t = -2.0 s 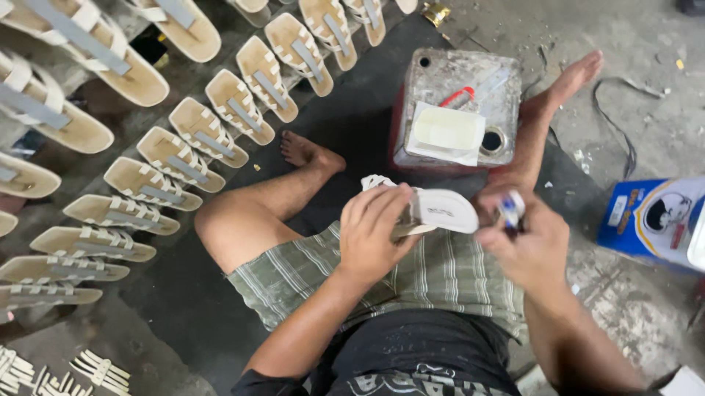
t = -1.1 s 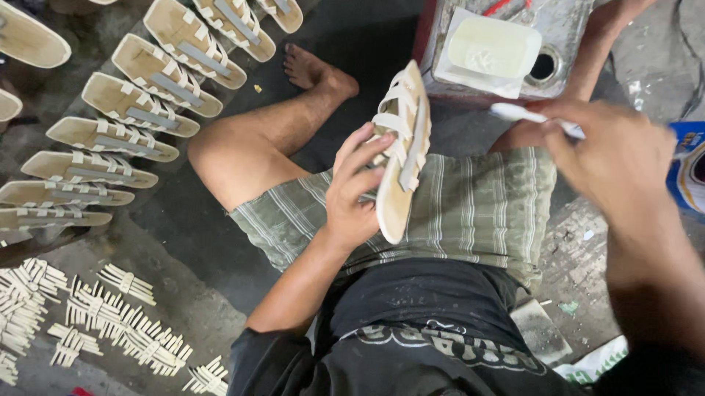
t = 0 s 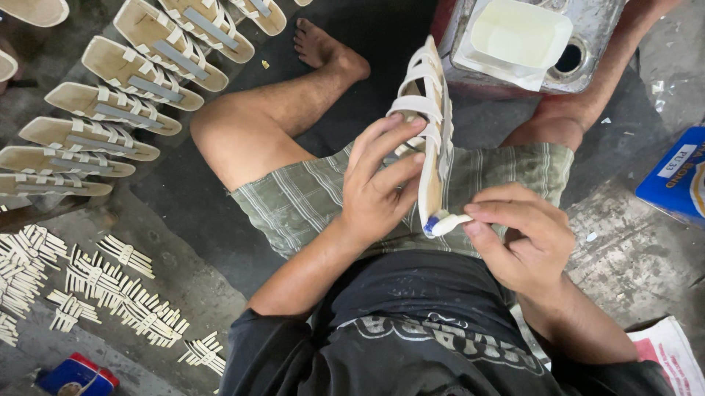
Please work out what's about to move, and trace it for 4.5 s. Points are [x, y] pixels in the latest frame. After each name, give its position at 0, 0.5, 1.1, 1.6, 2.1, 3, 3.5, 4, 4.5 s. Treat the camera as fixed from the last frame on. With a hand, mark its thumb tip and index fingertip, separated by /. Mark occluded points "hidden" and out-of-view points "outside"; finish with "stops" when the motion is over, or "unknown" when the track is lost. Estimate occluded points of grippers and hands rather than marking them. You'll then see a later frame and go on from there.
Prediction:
white and blue toothbrush: [474, 218] [472, 202] [517, 159] [512, 185] [508, 196] [552, 172] [581, 52] [494, 189] [497, 188]
white strappy sandal with tan sole: [433, 137] [447, 175] [459, 206] [448, 212] [446, 210] [442, 200] [429, 184] [437, 174] [444, 176]
left hand: [430, 172]/[420, 152] [440, 206]/[430, 160] [442, 228]/[454, 163] [438, 220]/[448, 152] [432, 206]/[441, 196] [422, 186]/[433, 181] [394, 163]/[422, 157] [427, 193]/[439, 179] [432, 196]/[443, 188]
right hand: [469, 219]/[478, 210] [475, 203]/[483, 192] [508, 162]/[522, 149] [507, 184]/[517, 175] [507, 192]/[517, 187] [532, 167]/[539, 155] [554, 49]/[558, 45] [494, 194]/[496, 182] [496, 193]/[504, 183]

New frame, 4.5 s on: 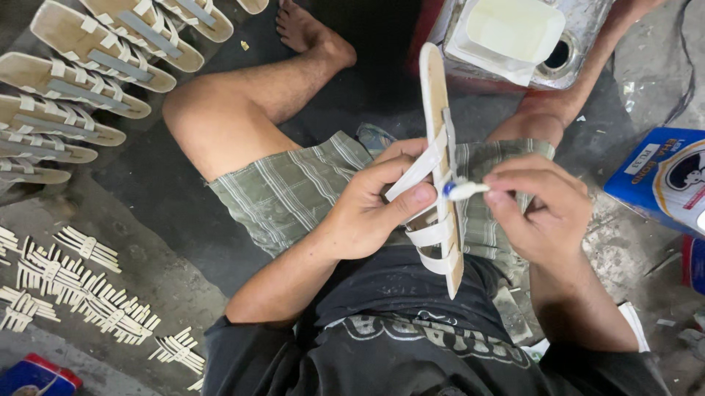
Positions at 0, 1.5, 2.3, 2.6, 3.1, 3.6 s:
white and blue toothbrush: [491, 188] [496, 209] [494, 215] [501, 214] [511, 161] [630, 121]
white strappy sandal with tan sole: [441, 174] [431, 169] [435, 161] [433, 165] [418, 142] [490, 212]
left hand: [429, 195]/[439, 186] [420, 181]/[433, 169] [422, 178]/[433, 168] [418, 177]/[435, 164] [407, 187]/[389, 106] [417, 159]/[419, 115]
right hand: [490, 193]/[499, 183] [489, 209]/[499, 201] [491, 220]/[498, 212] [496, 214]/[506, 201] [530, 167]/[511, 138] [566, 160]/[572, 122]

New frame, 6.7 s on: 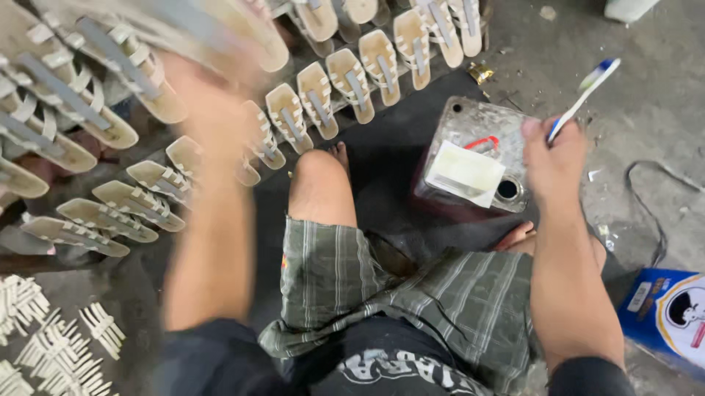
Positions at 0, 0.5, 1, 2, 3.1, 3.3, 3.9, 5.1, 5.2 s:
white and blue toothbrush: [577, 105] [602, 252] [676, 238] [637, 371] [481, 237] [513, 208] [507, 109] [470, 183] [468, 192]
white strappy sandal with tan sole: hidden [526, 176] [632, 173] [671, 294] [438, 188] [430, 189] [402, 155] [428, 136] [427, 137]
right hand: [523, 126]/[531, 139] [548, 246]/[563, 253] [641, 213]/[658, 219] [676, 364]/[657, 363] [478, 238]/[463, 239] [514, 214]/[515, 210] [498, 109]/[499, 99] [471, 190]/[475, 180] [467, 193]/[473, 182]

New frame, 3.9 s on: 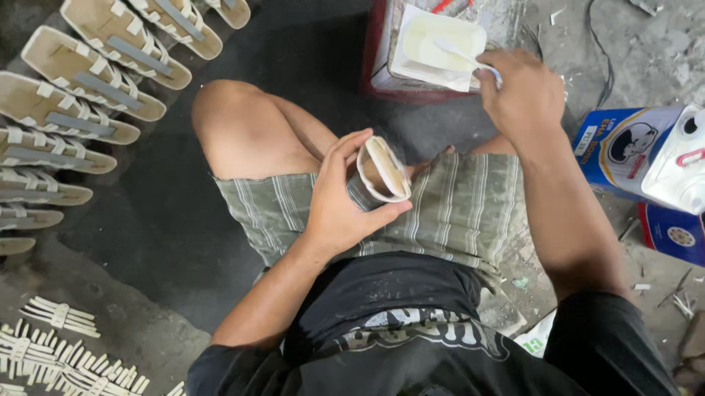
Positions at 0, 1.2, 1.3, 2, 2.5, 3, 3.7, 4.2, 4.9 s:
white and blue toothbrush: [490, 68] [462, 186] [464, 203] [472, 211] [477, 221] [478, 215] [495, 208] [489, 188] [485, 189]
white strappy sandal with tan sole: [382, 171] [413, 149] [412, 150] [431, 179] [429, 196] [432, 202] [448, 245] [432, 226] [422, 227]
left hand: [409, 205]/[366, 135] [419, 211]/[418, 184] [419, 211]/[415, 183] [429, 235]/[426, 189] [430, 242]/[416, 179] [436, 256]/[422, 165] [442, 268]/[439, 179] [417, 201]/[429, 150] [411, 189]/[418, 142]
right hand: [480, 68]/[480, 53] [463, 193]/[468, 183] [462, 201]/[468, 192] [465, 209]/[474, 200] [468, 220]/[477, 210] [468, 215]/[481, 206] [486, 207]/[499, 199] [481, 193]/[492, 181] [478, 188]/[491, 181]

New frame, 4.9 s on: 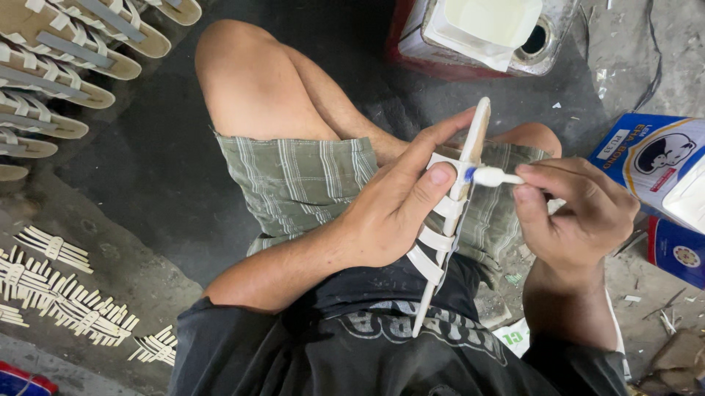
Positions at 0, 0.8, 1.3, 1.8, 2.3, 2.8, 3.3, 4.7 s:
white and blue toothbrush: [523, 180] [517, 153] [552, 32] [531, 126] [497, 190] [503, 201] [493, 217] [536, 120]
white strappy sandal with tan sole: [452, 215] [441, 214] [411, 180] [427, 185] [455, 211] [452, 212] [444, 201] [408, 170]
left hand: [449, 171]/[463, 117] [407, 143]/[443, 113] [387, 130]/[418, 139] [415, 146]/[418, 106] [449, 173]/[451, 119] [448, 174]/[450, 122] [427, 165]/[428, 112] [401, 168]/[383, 92]
right hand: [515, 178]/[533, 172] [501, 164]/[512, 154] [534, 34]/[536, 29] [521, 129]/[522, 121] [492, 188]/[502, 183] [499, 196]/[510, 191] [485, 215]/[490, 204] [538, 125]/[539, 116]

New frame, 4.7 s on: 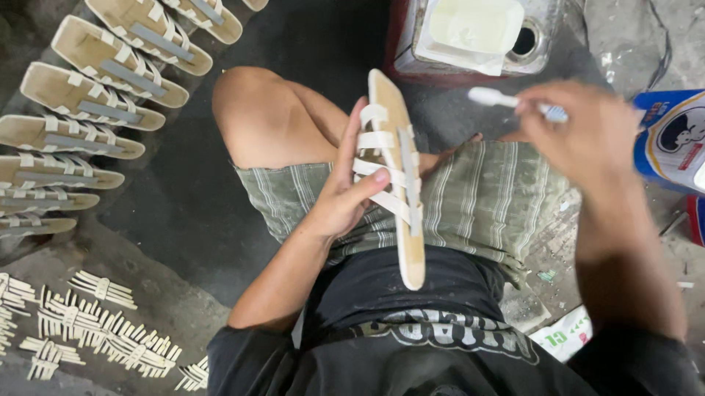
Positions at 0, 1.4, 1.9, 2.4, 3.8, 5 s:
white and blue toothbrush: [523, 105] [494, 191] [492, 201] [499, 213] [495, 188] [509, 203]
white strappy sandal with tan sole: [397, 176] [425, 172] [413, 165] [405, 165] [434, 119] [436, 127]
left hand: [387, 176]/[363, 104] [425, 188]/[382, 103] [429, 229]/[360, 108] [424, 241]/[364, 136] [426, 202]/[439, 193] [433, 199]/[448, 191]
right hand: [526, 110]/[526, 100] [491, 190]/[497, 179] [488, 202]/[495, 192] [493, 214]/[500, 203] [490, 183]/[502, 180] [506, 201]/[517, 195]

